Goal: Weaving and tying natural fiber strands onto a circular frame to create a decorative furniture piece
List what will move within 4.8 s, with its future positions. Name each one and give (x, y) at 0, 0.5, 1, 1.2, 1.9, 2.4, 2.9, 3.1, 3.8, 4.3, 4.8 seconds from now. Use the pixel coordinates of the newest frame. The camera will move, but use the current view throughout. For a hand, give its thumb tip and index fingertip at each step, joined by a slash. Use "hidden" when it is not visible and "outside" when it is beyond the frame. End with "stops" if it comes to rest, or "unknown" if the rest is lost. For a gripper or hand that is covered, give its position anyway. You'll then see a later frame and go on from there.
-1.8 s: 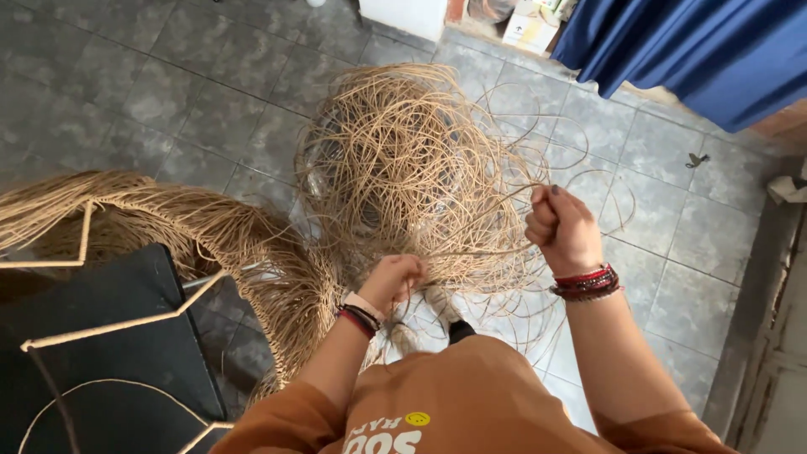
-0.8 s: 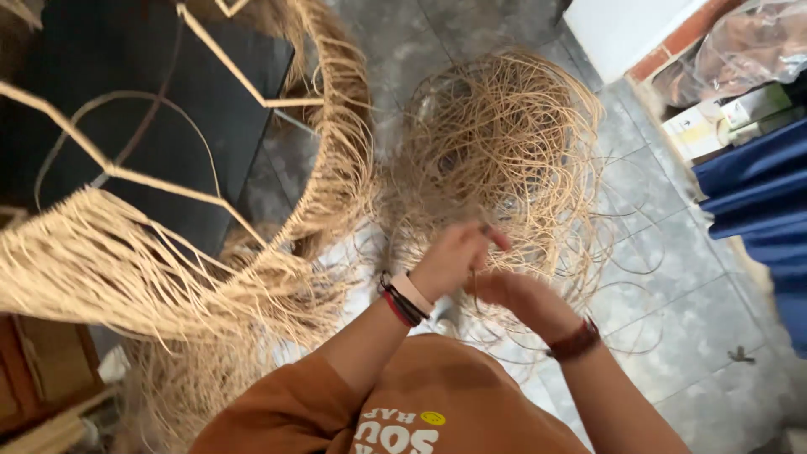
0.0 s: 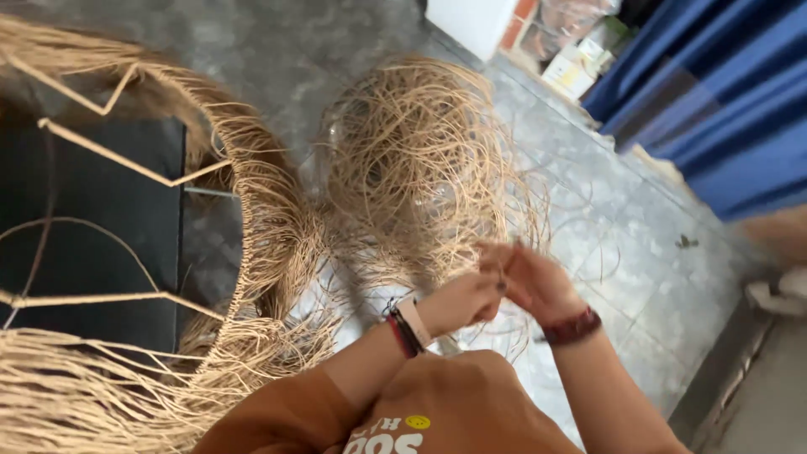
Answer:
long tan fiber strand: (499, 271) (480, 312) (486, 325) (466, 310) (488, 242) (458, 318) (473, 319) (474, 291) (472, 306) (480, 321) (473, 307)
left hand: (497, 293)/(502, 304) (470, 248)/(500, 250) (456, 248)/(485, 245) (469, 278)/(476, 302) (470, 254)/(491, 265) (466, 261)/(487, 268) (453, 347)/(456, 356) (459, 316)/(474, 292) (478, 273)/(487, 286) (455, 256)/(472, 263) (472, 278)/(494, 278)
right hand: (513, 244)/(497, 252) (486, 338)/(476, 342) (501, 330)/(482, 342) (480, 322)/(454, 323) (447, 352)/(443, 347) (459, 322)/(445, 334) (499, 257)/(481, 249) (476, 279)/(458, 285) (488, 309)/(460, 308) (491, 304)/(474, 303) (481, 305)/(466, 305)

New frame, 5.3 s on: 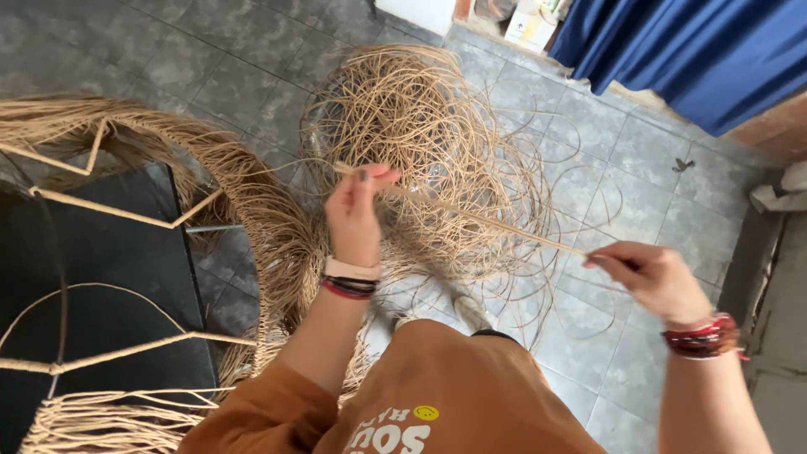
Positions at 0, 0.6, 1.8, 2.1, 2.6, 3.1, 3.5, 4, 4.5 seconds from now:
long tan fiber strand: (479, 218) (457, 219) (263, 413) (220, 412) (173, 402) (159, 395) (154, 406) outside (85, 369)
left hand: (377, 175)/(393, 175) (437, 256)/(442, 239) outside (251, 444)/(243, 446) (221, 416)/(210, 426) (183, 428)/(179, 423) outside (53, 450)/(51, 425) (160, 333)/(121, 356)
right hand: (596, 261)/(585, 267) (542, 183)/(537, 193) (263, 326)/(267, 320) (220, 379)/(230, 372) (141, 369)/(155, 362) (135, 348)/(141, 364) (133, 335)/(138, 334) (5, 366)/(7, 388) (49, 368)/(63, 355)

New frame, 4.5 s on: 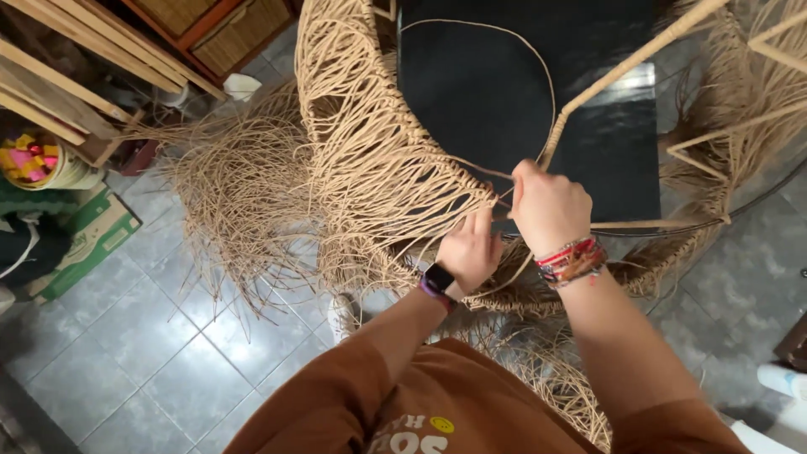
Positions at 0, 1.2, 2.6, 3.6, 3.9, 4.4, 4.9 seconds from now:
long tan fiber strand: (494, 183) (510, 235) (492, 261) (481, 254) (477, 243) (472, 267) (477, 259)
left hand: (496, 236)/(489, 201) (509, 223)/(505, 211) (466, 318)/(463, 319) (470, 268)/(495, 268) (450, 235)/(472, 252) (430, 301)/(443, 289) (468, 327)/(457, 331)
right hand: (519, 183)/(524, 191) (522, 253)/(520, 246) (505, 267)/(498, 261) (485, 257)/(480, 243) (486, 253)/(478, 243) (482, 251)/(477, 240) (484, 261)/(478, 258)

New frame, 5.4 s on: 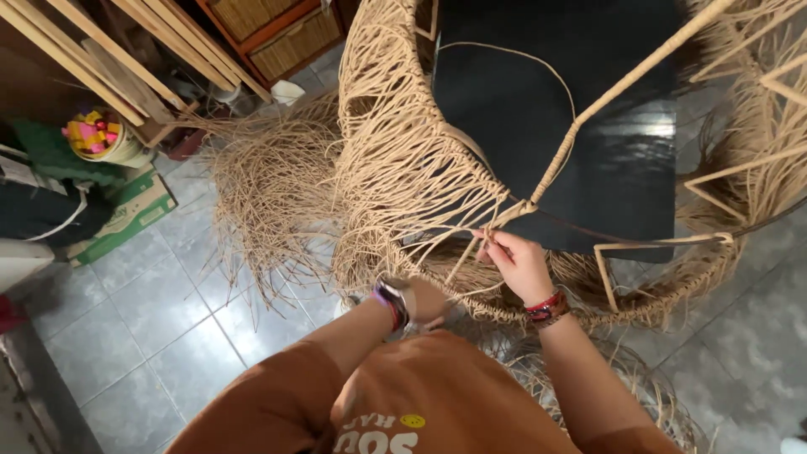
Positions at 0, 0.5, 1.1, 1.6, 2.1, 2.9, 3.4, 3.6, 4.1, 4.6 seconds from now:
long tan fiber strand: (477, 252) (479, 246) (456, 243) (497, 218) (505, 192) (489, 224) (463, 222) (454, 230) (455, 239) hidden
left hand: (450, 303)/(440, 299) (460, 292)/(456, 280) (398, 296)/(394, 291) (471, 159)/(480, 192) (489, 95)/(486, 123) (459, 169)/(483, 204) (476, 230)/(469, 264) (455, 244)/(462, 267) (329, 243)/(336, 258) (527, 453)/outside
right hand: (483, 246)/(476, 238) (481, 248)/(476, 231) (483, 243)/(474, 230) (508, 241)/(506, 230) (504, 248)/(496, 242) (490, 258)/(476, 258) (459, 278)/(454, 287) (492, 251)/(492, 241) (495, 312)/(495, 297) outside

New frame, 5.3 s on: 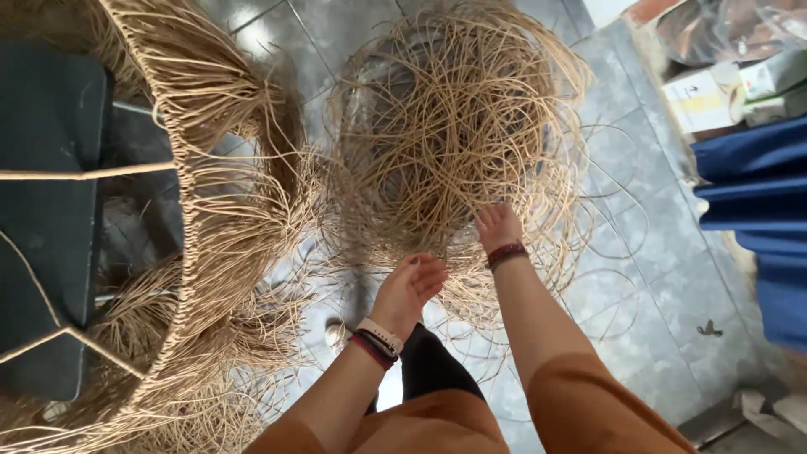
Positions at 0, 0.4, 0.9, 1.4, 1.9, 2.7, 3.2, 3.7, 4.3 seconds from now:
long tan fiber strand: (485, 208) (500, 211) (588, 354) (559, 452) outside outside (424, 433) outside outside
left hand: (416, 261)/(427, 258) (457, 257)/(480, 275) (548, 379)/(552, 382) (579, 352)/(586, 366) outside outside (426, 405)/(445, 432) outside outside
right hand: (504, 204)/(495, 204) (512, 214)/(503, 230) (586, 360)/(548, 361) outside outside/(587, 453) outside outside outside outside

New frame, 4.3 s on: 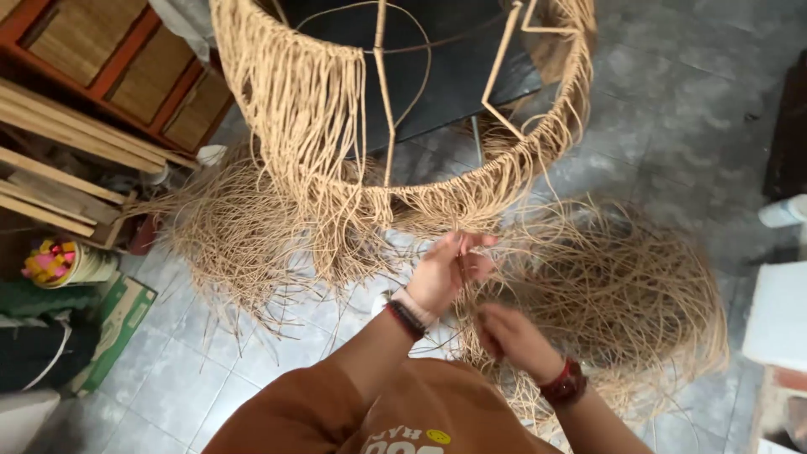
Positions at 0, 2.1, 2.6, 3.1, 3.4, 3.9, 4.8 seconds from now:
long tan fiber strand: (468, 290) (444, 252) (457, 259) (430, 245) (371, 206) (360, 178) (373, 122)
left hand: (464, 237)/(467, 261) (320, 186)/(340, 189) (416, 276)/(423, 254) (394, 262)/(402, 259) (365, 244)/(348, 194) (358, 189)/(346, 163) (382, 141)/(371, 114)
right hand: (487, 312)/(472, 316) (531, 291)/(523, 302) (516, 270)/(511, 278) (463, 242)/(473, 254) (435, 208)/(429, 210) (381, 179)/(379, 185) (382, 117)/(373, 124)

